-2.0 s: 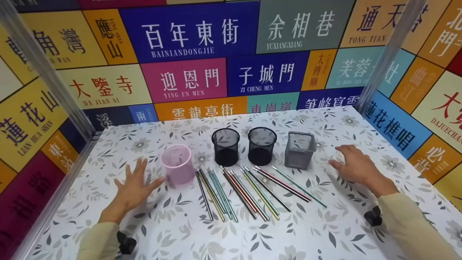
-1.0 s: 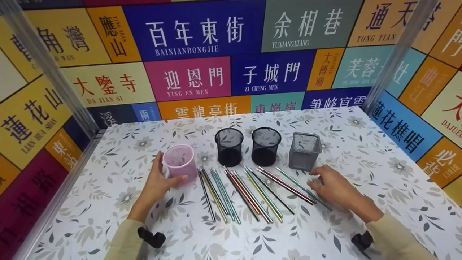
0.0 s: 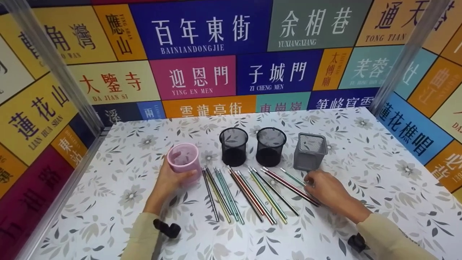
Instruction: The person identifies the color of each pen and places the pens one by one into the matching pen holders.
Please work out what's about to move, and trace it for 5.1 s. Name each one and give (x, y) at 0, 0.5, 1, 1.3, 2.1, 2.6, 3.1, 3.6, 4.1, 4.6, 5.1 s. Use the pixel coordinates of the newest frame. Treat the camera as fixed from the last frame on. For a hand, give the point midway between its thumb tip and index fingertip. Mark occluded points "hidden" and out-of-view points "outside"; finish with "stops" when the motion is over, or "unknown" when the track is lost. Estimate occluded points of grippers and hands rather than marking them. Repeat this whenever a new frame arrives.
teal green pencil: (306, 188) (306, 187) (308, 184) (301, 179) (269, 170) (239, 158) (216, 142) (199, 133) (195, 118) (185, 134) (181, 144)
right hand: (310, 182) (310, 181) (310, 179) (304, 175) (275, 165) (244, 158) (218, 139) (203, 128) (199, 117) (190, 130) (186, 140)

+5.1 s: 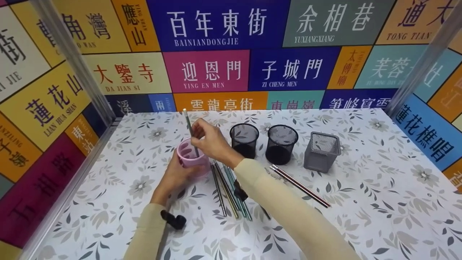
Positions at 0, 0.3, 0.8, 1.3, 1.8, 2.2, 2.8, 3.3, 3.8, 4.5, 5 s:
teal green pencil: (192, 137) (191, 138) (188, 140) (186, 143) (184, 145) stops
left hand: (200, 152) (200, 152) (199, 151) (198, 151) (197, 151) (198, 152) (198, 152) (197, 158) (195, 176) (221, 173) (234, 162)
right hand: (197, 134) (196, 135) (194, 138) (190, 142) (189, 142) (189, 142) (189, 139) (195, 138) (227, 139) (279, 152) (291, 163)

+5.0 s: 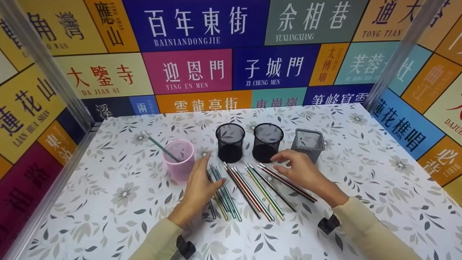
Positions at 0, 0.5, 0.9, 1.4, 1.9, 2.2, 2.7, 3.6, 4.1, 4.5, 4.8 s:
red striped pencil: (288, 181) (288, 181) (288, 181) (288, 181) (288, 181) (288, 180) (287, 180) (288, 180) (286, 175) (281, 169) (278, 165)
left hand: (221, 162) (227, 151) (226, 142) (230, 135) (231, 133) (233, 134) (242, 138) stops
right hand: (277, 160) (282, 163) (283, 167) (283, 169) (282, 170) (281, 171) (280, 172) (280, 171) (277, 166) (273, 160) (271, 155)

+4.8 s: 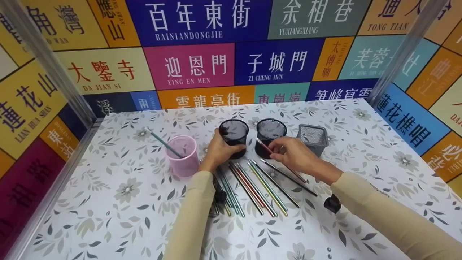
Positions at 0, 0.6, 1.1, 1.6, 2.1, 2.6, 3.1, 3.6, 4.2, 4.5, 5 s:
red striped pencil: (282, 161) (274, 156) (268, 146) (258, 142) (255, 131) (247, 114) (247, 105) (242, 109) (237, 123) (236, 126) (235, 128)
right hand: (274, 151) (268, 141) (267, 129) (261, 124) (259, 111) (252, 96) (252, 87) (247, 93) (240, 108) (239, 113) (238, 116)

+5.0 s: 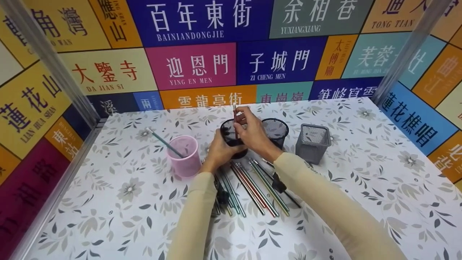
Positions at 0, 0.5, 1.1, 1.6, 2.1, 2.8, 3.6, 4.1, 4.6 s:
black pencil: (270, 164) (270, 164) (270, 164) (270, 164) (270, 164) (270, 164) (270, 164) (270, 164) (291, 176)
left hand: (244, 134) (242, 134) (242, 134) (241, 138) (238, 147) (248, 150) (269, 138) (273, 135) (275, 131)
right hand: (239, 115) (245, 111) (252, 110) (258, 114) (283, 113) (296, 140) (299, 167) (295, 173) (294, 172)

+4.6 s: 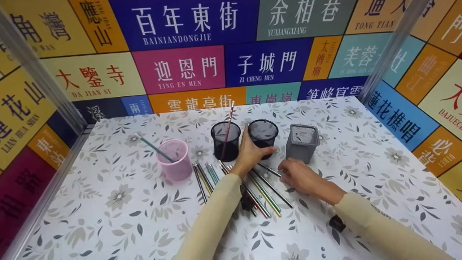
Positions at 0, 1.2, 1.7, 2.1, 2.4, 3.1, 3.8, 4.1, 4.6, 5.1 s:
black pencil: (282, 176) (284, 177) (293, 174) (294, 165) (293, 161) (279, 126) (275, 106) (275, 102) (265, 116) (260, 122)
right hand: (284, 172) (290, 175) (292, 173) (297, 165) (294, 159) (286, 124) (281, 100) (282, 98) (271, 112) (265, 116)

